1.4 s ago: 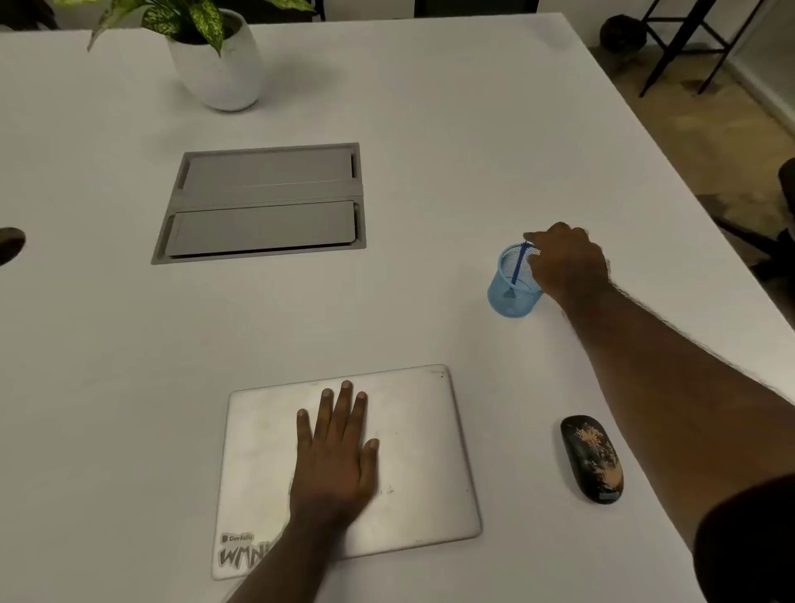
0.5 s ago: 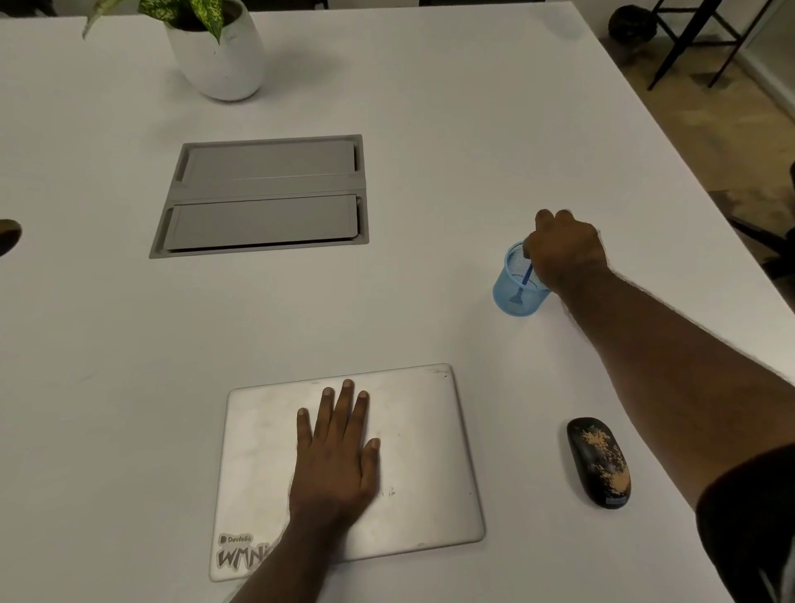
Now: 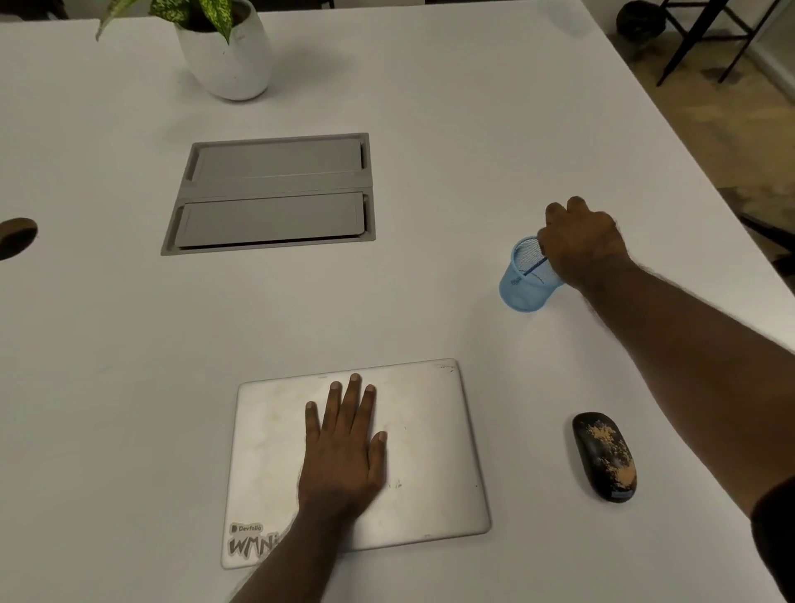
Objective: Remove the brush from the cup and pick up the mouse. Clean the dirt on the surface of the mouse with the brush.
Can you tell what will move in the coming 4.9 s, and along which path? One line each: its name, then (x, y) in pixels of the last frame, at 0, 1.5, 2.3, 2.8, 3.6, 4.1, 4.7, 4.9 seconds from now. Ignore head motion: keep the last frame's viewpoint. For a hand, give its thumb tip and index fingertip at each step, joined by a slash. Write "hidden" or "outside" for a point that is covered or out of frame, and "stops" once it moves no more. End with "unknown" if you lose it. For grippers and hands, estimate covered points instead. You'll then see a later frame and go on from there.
small blue brush: (542, 261) (662, 440) (744, 481) outside hidden hidden hidden hidden
black computer mouse: (605, 456) (607, 456) (643, 485) (731, 599) outside outside outside hidden
left hand: (375, 437)/(367, 390) (579, 441)/(601, 449) (629, 472)/(652, 474) (721, 585)/(745, 592) outside unknown
right hand: (580, 268)/(573, 261) (660, 454)/(650, 448) (748, 505)/(728, 495) outside unknown

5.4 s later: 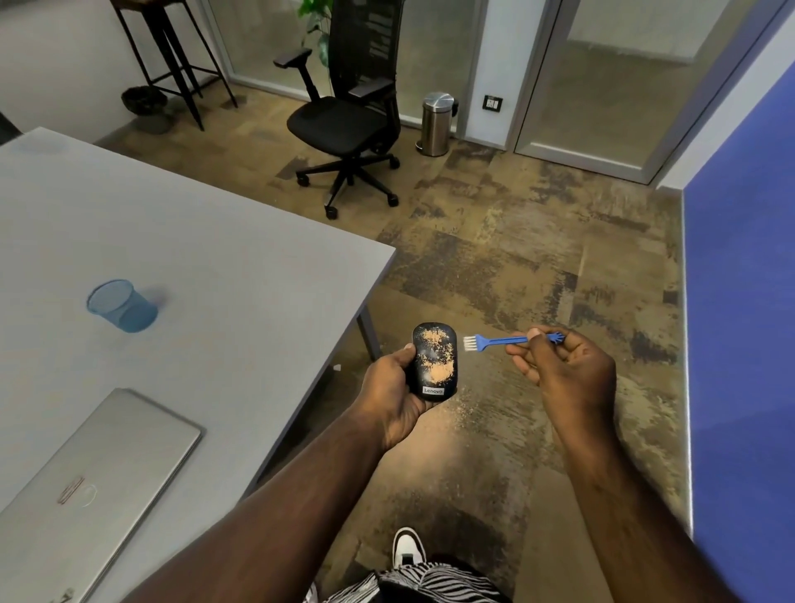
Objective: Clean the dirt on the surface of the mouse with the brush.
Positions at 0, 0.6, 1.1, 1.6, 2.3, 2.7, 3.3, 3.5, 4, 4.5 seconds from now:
small blue brush: (513, 341) (507, 329) (496, 335) (509, 333) (511, 345) (510, 351) (518, 339) (520, 333) (520, 328) (523, 334)
black computer mouse: (435, 361) (435, 358) (437, 356) (435, 354) (438, 350) (440, 348) stops
right hand: (534, 333)/(530, 328) (527, 321)/(522, 316) (515, 326)/(511, 322) (530, 325)/(526, 319) (532, 336)/(528, 331) (530, 340)/(527, 334) (539, 331)/(538, 325) stops

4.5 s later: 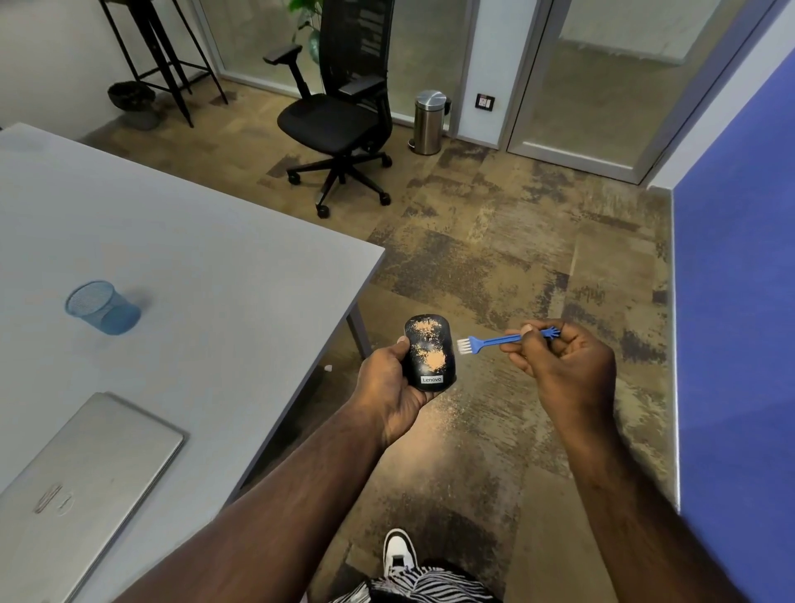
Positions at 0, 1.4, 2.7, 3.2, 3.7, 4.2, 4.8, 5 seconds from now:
small blue brush: (508, 339) (495, 318) (512, 314) (505, 327) (511, 351) (511, 343) (513, 335) (500, 348)
black computer mouse: (430, 352) (444, 366) (438, 367) (436, 360) (431, 350) (435, 357) stops
left hand: (408, 343)/(433, 341) (423, 355)/(448, 350) (418, 355)/(443, 351) (417, 351)/(440, 348) (411, 341)/(434, 340) (413, 347)/(439, 346) stops
right hand: (526, 331)/(523, 325) (515, 303)/(512, 302) (530, 302)/(528, 297) (523, 320)/(520, 314) (530, 341)/(526, 334) (530, 334)/(527, 326) (533, 328)/(529, 322) (520, 337)/(516, 332)

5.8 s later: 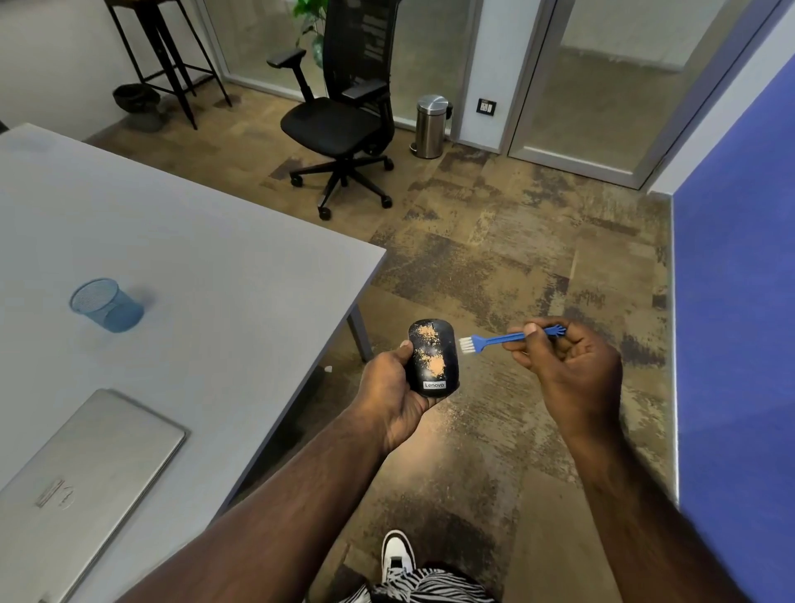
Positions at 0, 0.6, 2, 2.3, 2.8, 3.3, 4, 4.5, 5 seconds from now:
small blue brush: (512, 337) (513, 331) (499, 323) (503, 322) (498, 362) (513, 348) (514, 328) (501, 340) (512, 338)
black computer mouse: (432, 358) (440, 362) (451, 376) (450, 377) (438, 360) (440, 366) stops
left hand: (411, 349)/(436, 348) (421, 351)/(445, 349) (431, 365)/(456, 364) (429, 366)/(453, 364) (416, 349)/(442, 349) (420, 356)/(446, 354) stops
right hand: (530, 329)/(527, 321) (531, 323)/(527, 317) (518, 307)/(513, 305) (519, 310)/(513, 305) (513, 349)/(508, 343) (531, 336)/(529, 330) (533, 318)/(527, 313) (521, 325)/(516, 322) (530, 327)/(526, 321)

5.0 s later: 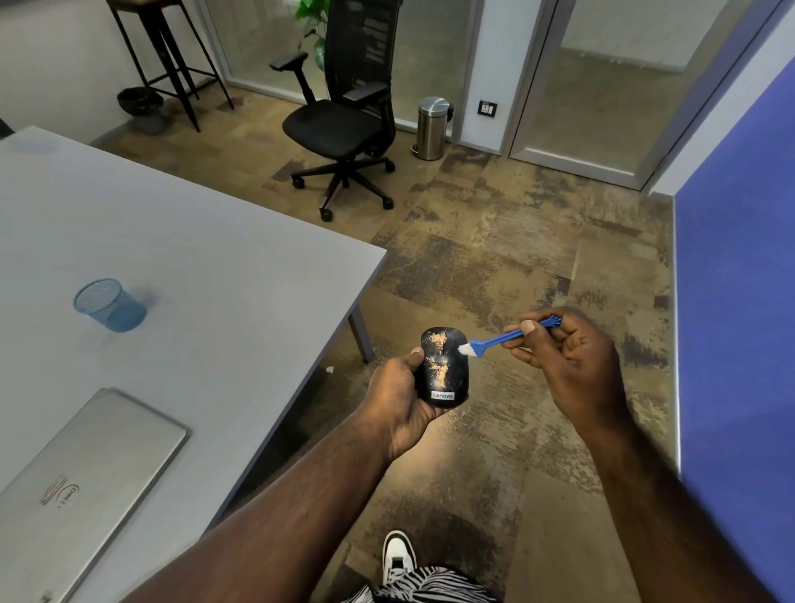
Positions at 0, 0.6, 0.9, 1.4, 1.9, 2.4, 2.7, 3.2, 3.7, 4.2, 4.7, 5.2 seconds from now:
small blue brush: (509, 336) (498, 351) (514, 349) (498, 361) (510, 339) (519, 349) (505, 366) (513, 349) (500, 351) (520, 326) (510, 331) (515, 321)
black computer mouse: (443, 367) (436, 360) (436, 359) (440, 358) (436, 357) (443, 354) (443, 350) stops
left hand: (422, 357)/(449, 353) (415, 351)/(443, 351) (415, 351)/(443, 350) (418, 349)/(444, 351) (414, 346)/(443, 348) (427, 339)/(460, 338) (419, 330)/(459, 336) (414, 335)/(449, 333) (410, 332)/(444, 329) (413, 334)/(450, 338) stops
right hand: (528, 324)/(523, 318) (517, 341)/(510, 341) (533, 345)/(527, 342) (515, 351)/(507, 349) (529, 331)/(526, 325) (544, 333)/(538, 331) (523, 351)/(522, 351) (541, 338)/(534, 335) (525, 342)/(518, 333) (544, 319)/(537, 312) (535, 317)/(529, 313) (539, 309)/(532, 304)

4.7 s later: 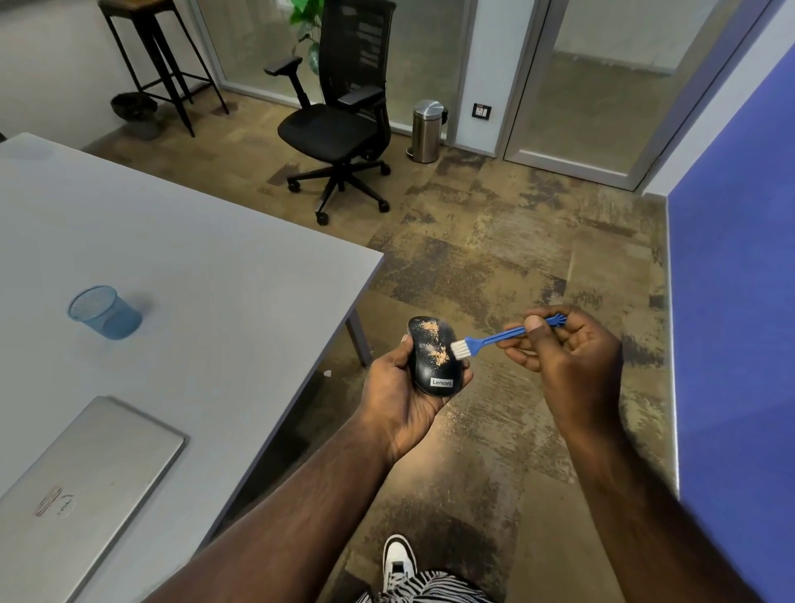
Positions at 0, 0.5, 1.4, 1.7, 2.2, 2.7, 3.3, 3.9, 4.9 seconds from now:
small blue brush: (508, 334) (513, 324) (505, 323) (506, 310) (509, 302) (490, 297) (496, 293) (503, 303) (496, 304)
black computer mouse: (436, 356) (436, 355) (441, 359) (446, 364) (451, 369) (456, 376) (462, 379) (458, 376) (455, 377)
left hand: (413, 339)/(450, 341) (415, 338)/(453, 343) (418, 341)/(461, 351) (424, 343)/(464, 353) (433, 346)/(470, 356) (438, 352)/(475, 362) stops
right hand: (533, 320)/(526, 316) (536, 312)/(529, 307) (530, 306)/(525, 305) (532, 293)/(524, 293) (531, 287)/(524, 285) (510, 278)/(504, 277) (510, 275)/(502, 273) (520, 282)/(512, 281) (509, 285)/(501, 280)

